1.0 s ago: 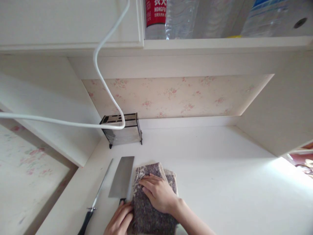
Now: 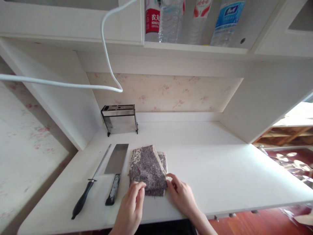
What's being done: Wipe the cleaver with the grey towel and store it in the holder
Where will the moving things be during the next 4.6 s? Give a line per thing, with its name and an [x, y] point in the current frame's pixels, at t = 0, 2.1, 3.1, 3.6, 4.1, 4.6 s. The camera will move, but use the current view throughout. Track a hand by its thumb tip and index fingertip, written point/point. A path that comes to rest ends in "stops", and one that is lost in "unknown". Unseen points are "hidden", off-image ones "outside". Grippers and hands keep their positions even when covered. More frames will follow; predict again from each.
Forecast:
steel cleaver with dark handle: [116, 168] [116, 168] [116, 168] [116, 168] [122, 164] [128, 161]
grey patterned towel: [148, 171] [148, 170] [148, 170] [148, 170] [148, 170] [173, 169]
metal knife holder with black frame: [120, 120] [121, 119] [155, 117] stops
left hand: [142, 191]/[145, 184] [116, 117]/[113, 114] [147, 116]/[145, 113] [135, 141]/[134, 141] unknown

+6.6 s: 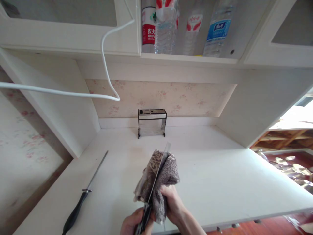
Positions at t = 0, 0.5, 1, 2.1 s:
steel cleaver with dark handle: [155, 183] [155, 195] [144, 170] [154, 178]
grey patterned towel: [159, 181] [174, 170] [180, 172] [197, 154]
left hand: [142, 208]/[149, 229] [137, 204]/[149, 221] [137, 201]/[130, 212] [147, 204]/[147, 201]
right hand: [158, 189]/[155, 180] [169, 167]/[169, 165] [187, 170]/[179, 171] [192, 150]/[191, 148]

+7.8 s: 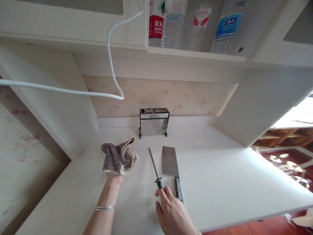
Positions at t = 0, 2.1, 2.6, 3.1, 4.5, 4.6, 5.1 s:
steel cleaver with dark handle: [172, 168] [172, 168] [172, 168] [172, 168] [175, 162] [175, 158] [188, 111]
grey patterned towel: [119, 157] [138, 164] [139, 168] [154, 168] [198, 161] stops
right hand: [162, 202]/[156, 197] [161, 156]/[157, 158] [164, 167]/[164, 163] [166, 158]/[164, 156] [185, 175]/[178, 171] [192, 160]/[183, 162] [190, 109]/[191, 108]

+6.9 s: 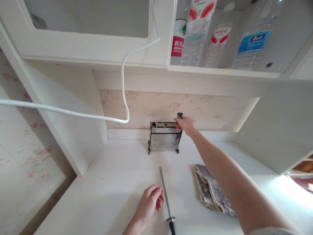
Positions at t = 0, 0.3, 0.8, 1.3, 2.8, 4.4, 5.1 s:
steel cleaver with dark handle: [178, 127] [177, 126] [219, 127] stops
black-handled honing steel: [170, 217] [170, 217] [178, 192] [164, 102] [205, 125] stops
metal knife holder with black frame: [164, 137] [164, 137] [164, 137] [164, 137] [164, 137] [201, 140] [200, 140]
left hand: [162, 189]/[164, 195] [172, 213]/[177, 208] [181, 197]/[185, 199] [167, 99]/[160, 97] [171, 121]/[164, 120] [187, 137]/[191, 140] [164, 172]/[161, 175]
right hand: [173, 119]/[175, 122] [176, 124]/[179, 121] [187, 176]/[185, 178] [185, 173]/[182, 175] [183, 173]/[179, 176] [177, 179]/[173, 179] [177, 180]/[174, 182]

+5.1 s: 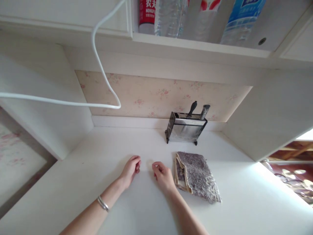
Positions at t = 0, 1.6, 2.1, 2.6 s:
left hand: [142, 158]/[140, 161] [135, 175]/[133, 176] stops

